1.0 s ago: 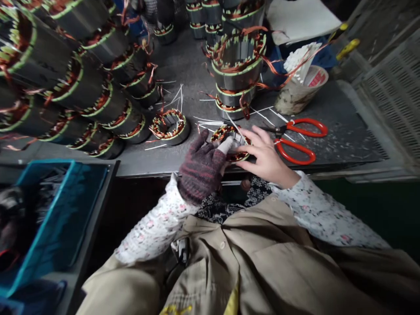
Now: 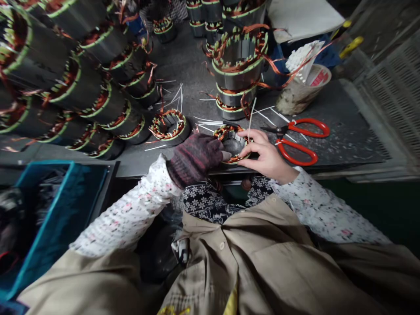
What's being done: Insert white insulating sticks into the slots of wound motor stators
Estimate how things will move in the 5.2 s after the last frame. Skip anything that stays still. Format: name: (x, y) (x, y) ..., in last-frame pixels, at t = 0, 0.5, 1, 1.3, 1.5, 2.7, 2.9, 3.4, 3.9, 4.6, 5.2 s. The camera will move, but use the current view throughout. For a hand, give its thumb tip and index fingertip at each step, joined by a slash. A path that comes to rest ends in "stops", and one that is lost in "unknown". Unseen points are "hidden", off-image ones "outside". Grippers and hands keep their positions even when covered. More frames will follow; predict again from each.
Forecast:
copper-wound motor stator: (230, 144) (235, 144) (231, 146) (230, 146) (231, 147) (229, 146) (229, 146) (230, 146) (228, 146) (238, 147) (240, 147)
white insulating stick: hidden (300, 74) (258, 163) (253, 161) (255, 161) (247, 158) (248, 157) (248, 160) (253, 161) (245, 128) hidden
right hand: (237, 162)/(241, 160) (301, 84)/(306, 82) (276, 191)/(274, 196) (273, 180)/(265, 182) (278, 179)/(270, 183) (249, 158)/(253, 167) (249, 156)/(253, 164) (244, 159)/(252, 165) (272, 165)/(274, 181) (253, 165)/(242, 161) (296, 82)/(304, 82)

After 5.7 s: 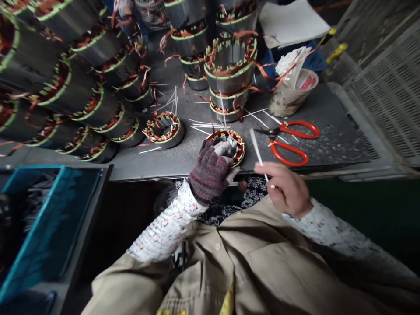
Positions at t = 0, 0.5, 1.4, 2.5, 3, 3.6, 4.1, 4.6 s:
red-handled scissors: (283, 137) (283, 137) (283, 137) (283, 137) (283, 137) (282, 137) (257, 149) (272, 159)
white insulating stick: (259, 156) (248, 172) (241, 164) (236, 164) (250, 166) (227, 157) stops
left hand: (237, 168)/(232, 163) (237, 169)/(237, 144) (235, 163)/(239, 159) (235, 164)/(234, 158) (241, 169)/(233, 167) (240, 173)/(232, 155) (233, 176)/(222, 165) (233, 176)/(227, 160)
right hand: (269, 188)/(264, 192) (263, 181)/(255, 188) (246, 166)/(248, 175) (236, 164)/(248, 181) (266, 155)/(278, 175) (288, 145)/(277, 130) (252, 148)/(248, 135) (267, 158)/(259, 148)

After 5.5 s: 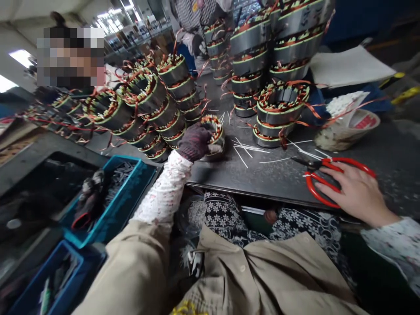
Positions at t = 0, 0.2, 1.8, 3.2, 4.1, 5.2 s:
copper-wound motor stator: (282, 103) (282, 103) (282, 103) (255, 166) (254, 168) (263, 171)
white insulating stick: hidden hidden (354, 119) (272, 178) (275, 181) (300, 162)
left hand: (220, 151)/(214, 141) (207, 154)/(207, 139) unknown
right hand: (317, 182)/(318, 172) (317, 182)/(318, 173) (373, 120)/(366, 119) (272, 179)/(273, 188) (277, 183)/(285, 197) (266, 190)/(269, 189)

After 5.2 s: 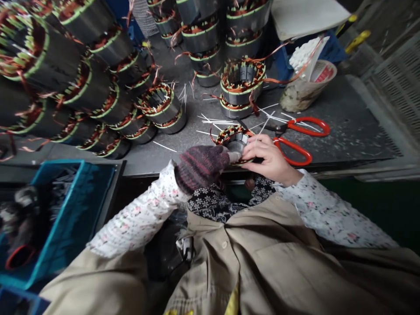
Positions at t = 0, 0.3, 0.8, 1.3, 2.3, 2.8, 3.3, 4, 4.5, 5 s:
white insulating stick: (264, 126) (265, 128) (244, 100) stops
white insulating stick: hidden hidden (319, 73) (261, 162) (260, 158) (261, 152) (254, 142) (262, 115) stops
white insulating stick: hidden hidden hidden hidden hidden hidden hidden (311, 65) (300, 100) (257, 164)
right hand: (238, 163)/(241, 163) (263, 138)/(265, 141) (309, 89)/(302, 89) (274, 175)/(267, 181) (261, 157)/(265, 174) (272, 127)/(272, 147) (255, 164)/(245, 161) (303, 68)/(309, 71) (298, 135)/(293, 133) (269, 164)/(267, 177)

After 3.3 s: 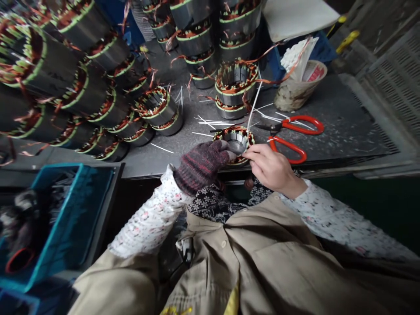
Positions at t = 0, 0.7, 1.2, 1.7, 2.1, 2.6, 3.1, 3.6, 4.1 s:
red-handled scissors: (285, 133) (285, 133) (285, 133) (285, 133) (285, 133) (285, 133) (285, 133) (287, 132) (286, 145)
white insulating stick: (247, 142) (254, 115) (254, 115) (254, 115) (254, 115) (254, 115) (254, 115) hidden hidden
white insulating stick: hidden (302, 65) (292, 100) (253, 164) (248, 159) (245, 160) (259, 162) (248, 148) (248, 148)
left hand: (225, 161)/(233, 158) (240, 162)/(237, 159) (245, 161)/(241, 156) (246, 162)/(242, 138) (242, 158)/(244, 152) (244, 159)/(247, 152) (247, 161)/(239, 162) (251, 167)/(244, 150) (242, 175)/(236, 160)
right hand: (251, 164)/(241, 161) (295, 69)/(301, 72) (290, 134)/(285, 133) (263, 163)/(262, 176) (253, 157)/(252, 167) (247, 161)/(258, 172) (280, 155)/(290, 174) (273, 140)/(275, 132) (277, 145)/(272, 132)

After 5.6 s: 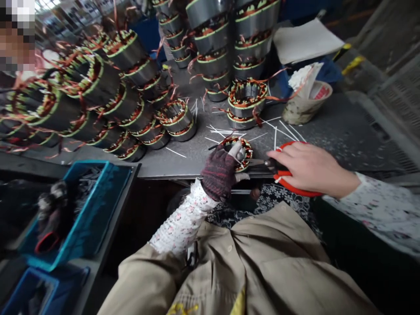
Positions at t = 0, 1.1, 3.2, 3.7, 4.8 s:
copper-wound motor stator: (175, 116) (163, 95) (167, 101) stops
copper-wound motor stator: (234, 155) (176, 119) (176, 119) hidden hidden
copper-wound motor stator: (247, 98) (247, 98) (247, 98) (231, 147) (241, 150)
red-handled scissors: (281, 168) (296, 145) (300, 141) stops
left hand: (248, 174)/(241, 145) (184, 108)/(169, 102) unknown
right hand: (277, 171)/(269, 156) (295, 153)/(293, 148) unknown

